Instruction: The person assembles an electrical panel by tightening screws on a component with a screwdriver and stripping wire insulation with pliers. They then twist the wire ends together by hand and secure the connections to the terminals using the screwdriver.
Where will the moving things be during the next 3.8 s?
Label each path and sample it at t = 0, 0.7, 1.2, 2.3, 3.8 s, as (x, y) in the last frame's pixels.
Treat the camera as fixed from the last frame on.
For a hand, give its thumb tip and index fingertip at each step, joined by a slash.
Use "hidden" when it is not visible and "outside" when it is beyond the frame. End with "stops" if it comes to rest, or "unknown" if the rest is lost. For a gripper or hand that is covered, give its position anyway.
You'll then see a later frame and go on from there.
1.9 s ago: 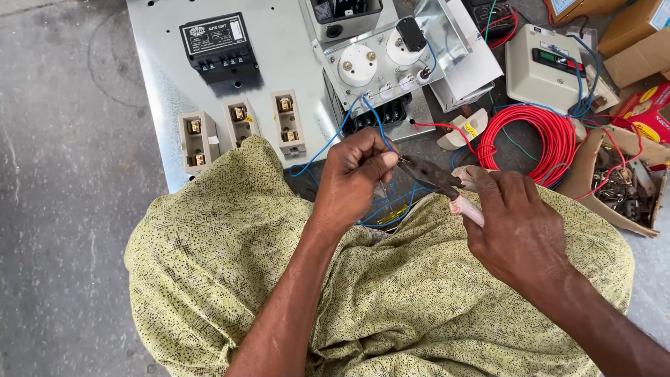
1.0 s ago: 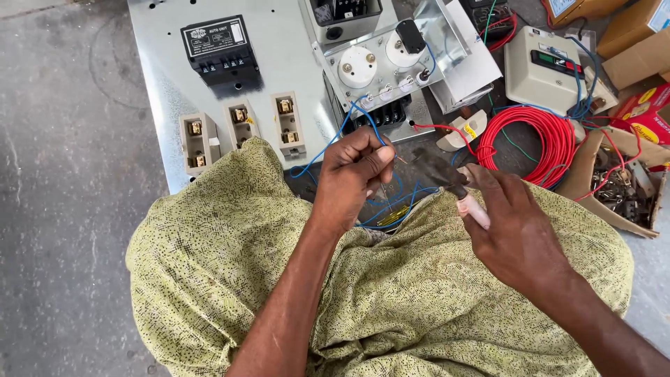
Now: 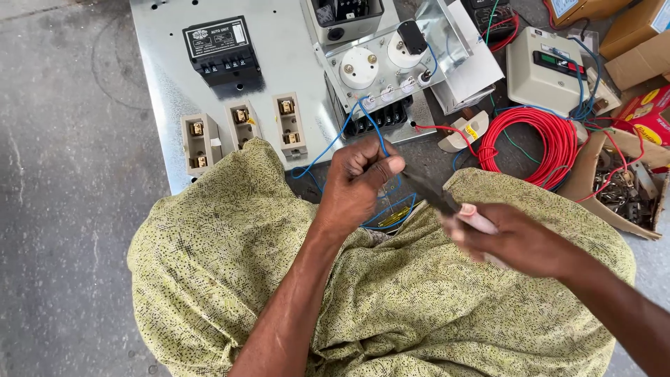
pliers with pink handles: (454, 208) (460, 198) (449, 240) (452, 240) (452, 200)
blue wires twisted together: (384, 149) (374, 143) (376, 148) (381, 148) (357, 137)
left hand: (404, 162)/(396, 171) (392, 152)/(385, 166) (397, 163)/(392, 169) (402, 160)/(395, 172) (375, 142)/(372, 153)
right hand: (450, 240)/(456, 246) (461, 221)/(473, 171) (474, 275)/(432, 283) (475, 282)/(427, 278) (444, 227)/(449, 195)

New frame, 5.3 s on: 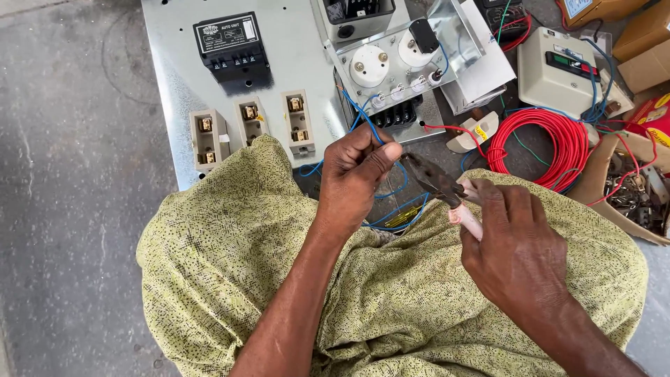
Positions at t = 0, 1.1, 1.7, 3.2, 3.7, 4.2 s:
pliers with pink handles: (459, 200) (455, 207) (454, 237) (450, 203) (458, 239) (454, 208)
blue wires twisted together: (379, 139) (377, 140) (386, 144) (378, 136) (393, 146) (376, 136)
left hand: (398, 148)/(393, 158) (394, 147)/(391, 154) (405, 155)/(401, 160) (396, 145)/(394, 153) (411, 158)/(405, 167) (395, 143)/(391, 150)
right hand: (465, 230)/(482, 181) (451, 228)/(466, 182) (476, 276)/(424, 275) (449, 228)/(469, 179) (473, 283)/(421, 278) (451, 228)/(469, 182)

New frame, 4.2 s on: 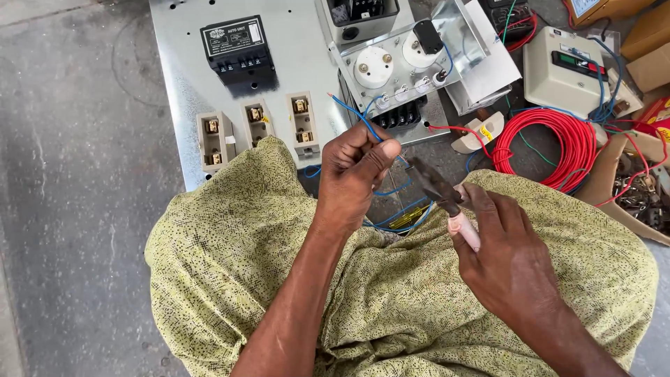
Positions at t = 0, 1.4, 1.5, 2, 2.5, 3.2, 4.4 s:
pliers with pink handles: (456, 209) (449, 214) (465, 241) (462, 205) (451, 189) (450, 184) (461, 201)
blue wires twisted together: (378, 137) (385, 139) (394, 145) (380, 141) (396, 146) (400, 149) (381, 144)
left hand: (397, 145)/(393, 151) (405, 148)/(398, 157) (414, 160)/(406, 168) (405, 148)/(403, 145) (411, 155)/(416, 155) (415, 159)/(422, 154) (405, 149)/(406, 154)
right hand: (454, 229)/(472, 183) (444, 257)/(439, 229) (477, 271)/(430, 263) (443, 229)/(456, 191) (437, 203)/(472, 160) (446, 194)/(467, 158) (449, 216)/(464, 187)

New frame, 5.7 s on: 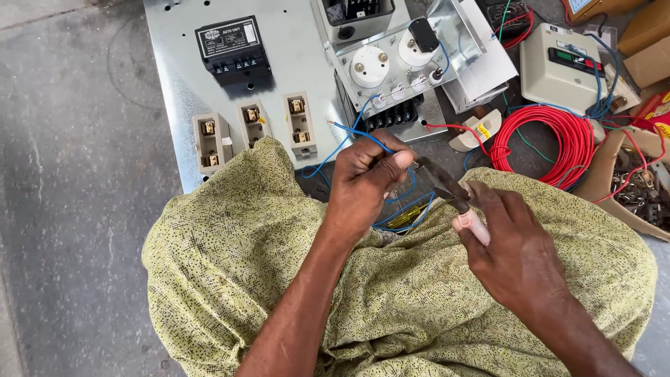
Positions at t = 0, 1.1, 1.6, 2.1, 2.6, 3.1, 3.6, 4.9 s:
pliers with pink handles: (464, 207) (455, 171) (433, 167) stops
yellow-handled screwdriver: (405, 218) (405, 218) (405, 218) (415, 203) (425, 188) (453, 163) (440, 156) (497, 76)
blue wires twisted together: (385, 148) (367, 141) (373, 141) (372, 138) (377, 140) (388, 145) (391, 148) (436, 92)
left hand: (409, 155)/(408, 161) (386, 152)/(391, 151) (386, 151)/(391, 153) (382, 145)/(396, 151) (389, 148)/(400, 147) (400, 156)/(395, 139) (402, 160)/(388, 156) (426, 99)/(434, 94)
right hand: (459, 225)/(474, 181) (463, 188)/(466, 168) (413, 192)/(406, 189) (404, 222)/(399, 208) (414, 196)/(403, 169) (414, 168)/(409, 161) (410, 164)/(413, 156) (458, 89)/(454, 93)

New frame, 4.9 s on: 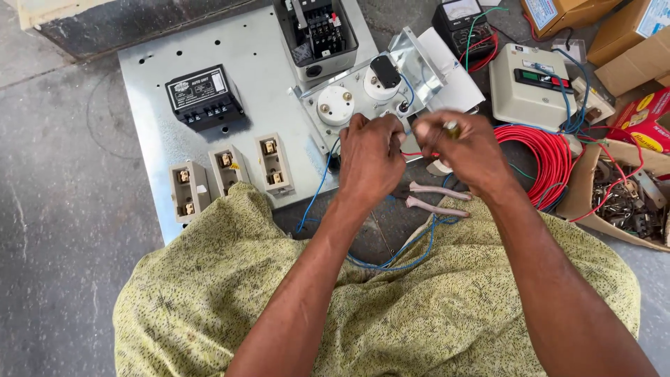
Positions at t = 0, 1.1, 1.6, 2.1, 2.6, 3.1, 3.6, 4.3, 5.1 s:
yellow-handled screwdriver: (450, 129) (440, 69) (429, 62) (418, 62) (403, 63) (406, 66) (397, 85) (424, 65) (417, 71)
left hand: (393, 141)/(400, 136) (389, 116)/(389, 100) (388, 116)/(389, 99) (387, 115)/(388, 99) (387, 115)/(388, 100) (386, 117)/(388, 100) (386, 114)/(388, 97) (383, 116)/(383, 95) (385, 149)/(389, 131)
right hand: (424, 129)/(421, 132) (428, 78)/(461, 40) (415, 71)/(448, 42) (402, 75)/(430, 45) (402, 80)/(408, 53) (409, 76)/(412, 55) (398, 87)/(413, 65) (444, 45)/(453, 40) (426, 61)/(439, 49)

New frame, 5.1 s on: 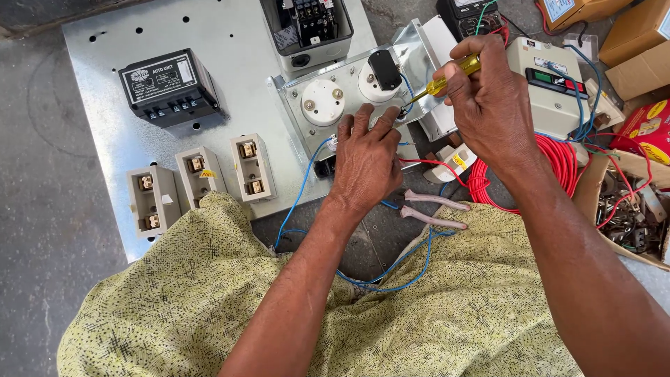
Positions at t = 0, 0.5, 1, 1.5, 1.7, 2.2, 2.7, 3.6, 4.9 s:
yellow-handled screwdriver: (440, 85) (437, 86) (433, 88) (428, 86) (426, 87) (421, 92) (420, 91) (423, 92) (430, 87)
left hand: (387, 161)/(392, 141) (387, 162)/(392, 142) (387, 159)/(392, 142) (387, 161)/(392, 143) (388, 161)/(393, 141) (386, 160)/(391, 143) (386, 160)/(391, 143) (387, 158)/(393, 142) (381, 196)/(374, 169)
right hand: (445, 68)/(460, 53) (441, 72)/(455, 56) (434, 77)/(450, 61) (420, 96)/(428, 68) (418, 94)/(429, 66) (419, 92)/(435, 74) (418, 97)/(419, 74) (420, 99)/(419, 64) (411, 95)/(430, 65)

